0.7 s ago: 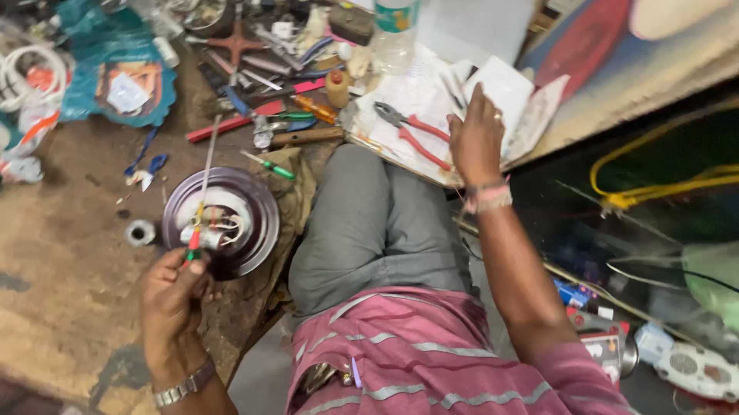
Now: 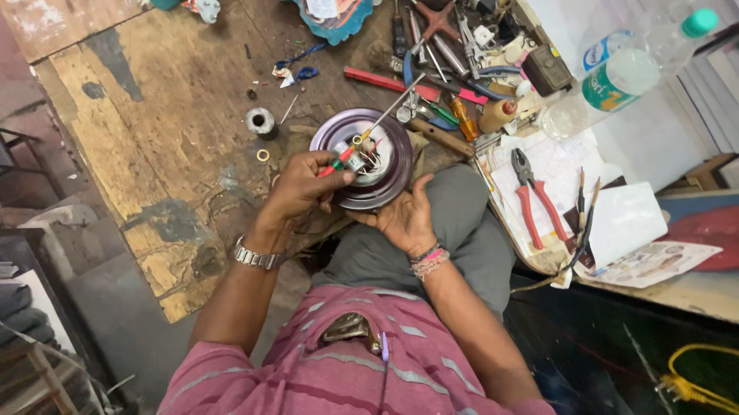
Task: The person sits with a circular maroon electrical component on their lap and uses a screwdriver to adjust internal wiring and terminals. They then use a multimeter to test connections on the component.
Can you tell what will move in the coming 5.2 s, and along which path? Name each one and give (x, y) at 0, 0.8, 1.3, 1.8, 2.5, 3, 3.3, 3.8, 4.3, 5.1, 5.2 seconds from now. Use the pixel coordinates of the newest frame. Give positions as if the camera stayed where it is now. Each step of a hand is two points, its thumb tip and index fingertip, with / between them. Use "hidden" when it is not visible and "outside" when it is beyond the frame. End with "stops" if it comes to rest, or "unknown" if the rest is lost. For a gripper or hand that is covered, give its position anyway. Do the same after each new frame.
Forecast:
round maroon motor housing with wiring: (361, 159) (348, 134) (339, 140) (339, 139) (338, 139) (340, 139) (344, 136) (339, 139) (330, 148) stops
long screwdriver with red, yellow and green handle: (364, 136) (350, 110) (351, 111) (350, 111) (350, 110) (351, 109) (354, 103) (349, 112) (314, 152) (361, 150) (368, 160)
left hand: (352, 177)/(349, 177) (334, 138)/(331, 148) (328, 145)/(327, 153) (330, 144)/(328, 153) (330, 146)/(317, 132) (347, 141)/(342, 138) (349, 143)/(346, 130) (326, 155)/(314, 147) (294, 198)/(285, 186) (375, 209)/(369, 193) (381, 204)/(373, 187)
right hand: (430, 173)/(366, 169) (392, 186)/(366, 173) (381, 135)/(380, 110) (361, 131)/(360, 110) (358, 129)/(358, 119) (355, 132)/(353, 122) (356, 132)/(357, 128) (363, 147)/(377, 125) (385, 166)/(389, 154) (362, 225)/(370, 188) (371, 214)/(378, 183)

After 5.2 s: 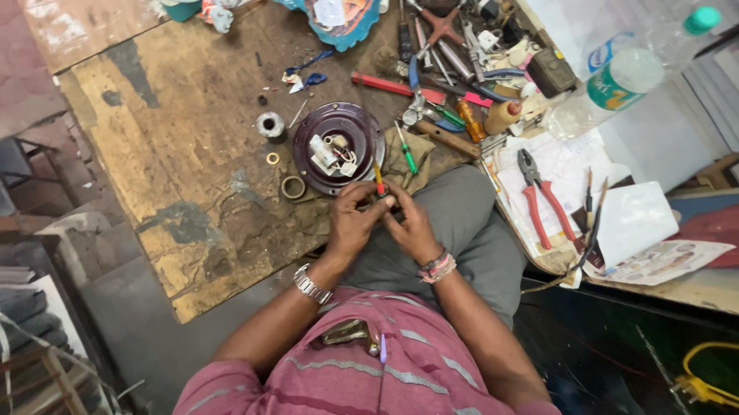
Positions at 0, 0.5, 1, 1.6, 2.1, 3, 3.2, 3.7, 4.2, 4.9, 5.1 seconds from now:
round maroon motor housing with wiring: (338, 149) (341, 148) (342, 147) (340, 148) (340, 148) (340, 148) (340, 148) (340, 148) (341, 146) (354, 119) (355, 120)
long screwdriver with red, yellow and green handle: (376, 159) (438, 75) (445, 80) (438, 81) stops
small green screwdriver: (406, 151) (406, 151) (406, 151) (405, 146) (420, 133) (456, 128) (459, 120) (453, 119) stops
small tape roll: (293, 187) (293, 187) (293, 187) (293, 187) (295, 186) (415, 142) (441, 104) (434, 108) stops
olive-brown rag: (395, 175) (395, 175) (395, 175) (395, 175) (395, 175) (395, 175) (395, 175) (395, 175) (395, 175) (395, 175) (308, 161)
left hand: (390, 201)/(382, 185) (322, 167)/(295, 147) (333, 161)/(315, 143) (265, 142)/(264, 131) (300, 193)/(289, 181) (418, 160)/(410, 158) (440, 121)/(440, 116) (355, 215)/(353, 211) (320, 186)/(322, 185) (325, 162)/(310, 154) (333, 205)/(324, 190)
right hand: (380, 212)/(387, 181) (440, 131)/(452, 115) (436, 141)/(447, 116) (409, 164)/(417, 143) (423, 151)/(430, 126) (448, 145)/(457, 132) (454, 142)/(468, 126) (450, 128)/(460, 114) (407, 150)/(405, 135) (402, 153)/(402, 140) (401, 157)/(406, 149)

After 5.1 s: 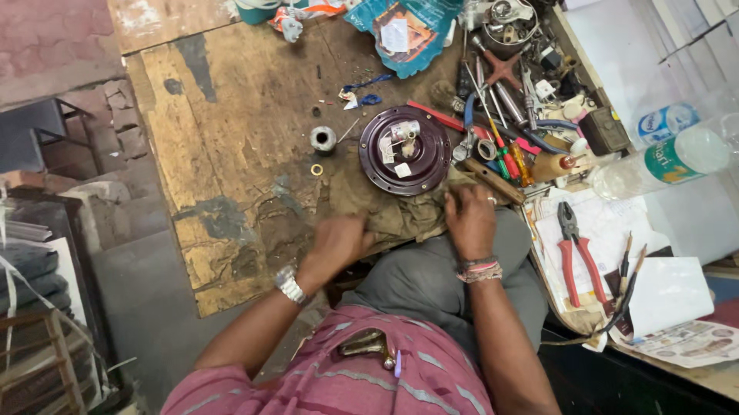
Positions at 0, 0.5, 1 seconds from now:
left hand: (369, 230)/(362, 214) (348, 217)/(351, 191) (318, 170)/(310, 165)
right hand: (446, 195)/(452, 188) (436, 208)/(440, 204) (437, 207)/(439, 201)

